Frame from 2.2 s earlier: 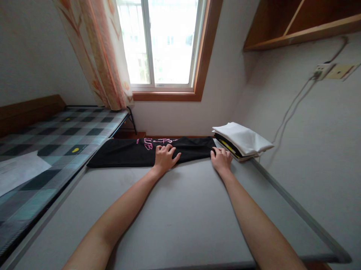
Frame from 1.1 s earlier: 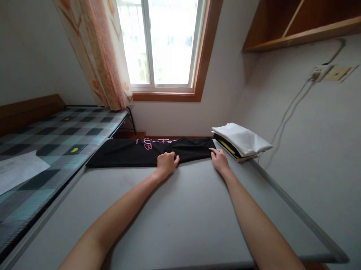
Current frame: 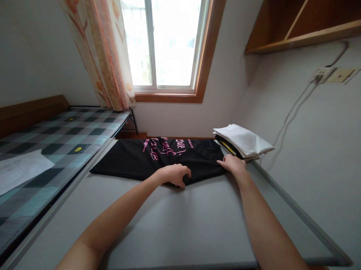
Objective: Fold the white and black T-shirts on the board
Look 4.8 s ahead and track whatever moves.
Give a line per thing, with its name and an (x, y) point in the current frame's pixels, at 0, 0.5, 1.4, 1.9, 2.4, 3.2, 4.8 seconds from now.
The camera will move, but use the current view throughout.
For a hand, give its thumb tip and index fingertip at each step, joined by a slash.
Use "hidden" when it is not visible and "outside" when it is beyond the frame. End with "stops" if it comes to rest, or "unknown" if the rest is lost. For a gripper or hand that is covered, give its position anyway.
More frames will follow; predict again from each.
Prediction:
black T-shirt with pink lettering: (161, 158) (160, 159) (161, 160) (164, 160) (164, 160) (158, 161) (154, 170)
left hand: (184, 187)/(191, 181) (180, 161)/(181, 155) (174, 156)/(175, 152) (115, 153)/(107, 154) (117, 151)/(111, 156) (90, 162)/(89, 160) unknown
right hand: (218, 161)/(223, 165) (198, 159)/(197, 154) (195, 160)/(197, 154) (195, 160)/(197, 154) (195, 160)/(197, 154) (202, 161)/(201, 156) (239, 177)/(234, 181)

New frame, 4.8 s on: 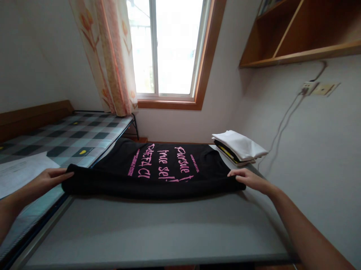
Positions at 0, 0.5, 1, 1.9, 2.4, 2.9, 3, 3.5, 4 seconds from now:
black T-shirt with pink lettering: (158, 171) (159, 164) stops
right hand: (236, 178)/(232, 181) (218, 162)/(216, 165) (214, 161)/(216, 164) (220, 165)/(219, 164) (221, 162)/(221, 162) (221, 164)/(219, 165) (220, 164)/(219, 165) (217, 163)/(214, 163) (207, 165)/(206, 160)

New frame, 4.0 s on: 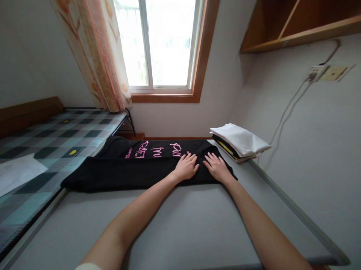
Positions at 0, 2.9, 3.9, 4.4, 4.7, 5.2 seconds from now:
left hand: (200, 166)/(199, 158) (105, 149)/(103, 149) (95, 159)/(89, 152) unknown
right hand: (204, 162)/(203, 156) (205, 162)/(204, 157) (220, 157)/(218, 156) (219, 160)/(218, 161) (219, 161)/(219, 161) (212, 160)/(212, 157)

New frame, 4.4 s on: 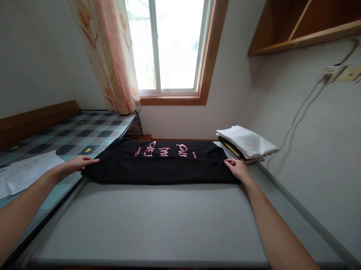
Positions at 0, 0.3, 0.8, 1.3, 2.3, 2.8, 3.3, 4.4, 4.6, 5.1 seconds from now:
right hand: (225, 162)/(224, 163) (225, 163)/(224, 163) (218, 161)/(218, 158) (202, 166)/(201, 159) (210, 166)/(213, 157) unknown

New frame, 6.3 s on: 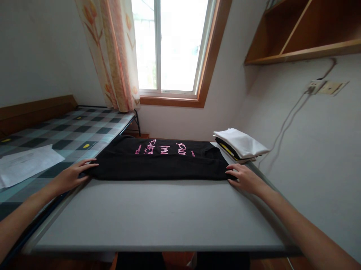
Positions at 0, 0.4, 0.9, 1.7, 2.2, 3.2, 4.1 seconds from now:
black T-shirt with pink lettering: (162, 160) (163, 159) (163, 157) (169, 162) (168, 164) (165, 172) (165, 177)
left hand: (89, 176)/(98, 166) (94, 168)/(97, 164) (94, 153)/(93, 152) (98, 169)/(100, 168) (96, 169)/(98, 166) (96, 160)/(100, 159) (153, 146)/(151, 142)
right hand: (230, 178)/(225, 174) (236, 177)/(226, 171) (236, 165)/(231, 163) (247, 184)/(241, 180) (246, 188)/(239, 183) (230, 178)/(233, 183) (201, 142)/(202, 138)

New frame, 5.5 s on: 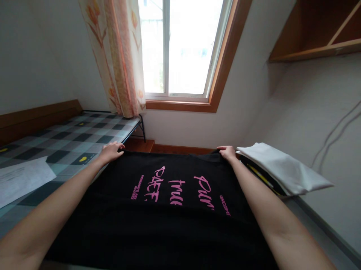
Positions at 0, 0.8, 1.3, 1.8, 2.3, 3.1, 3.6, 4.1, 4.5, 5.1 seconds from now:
left hand: (123, 152)/(124, 149) (161, 157)/(161, 158) (186, 159)/(185, 155) (191, 159)/(192, 155) (190, 155)/(190, 150) (193, 160)/(192, 156) (192, 160)/(192, 156) (193, 162)/(193, 155) (193, 167)/(191, 158) (192, 167)/(191, 158)
right hand: (218, 149)/(215, 146) (201, 176)/(200, 168) (225, 170)/(227, 170) unknown

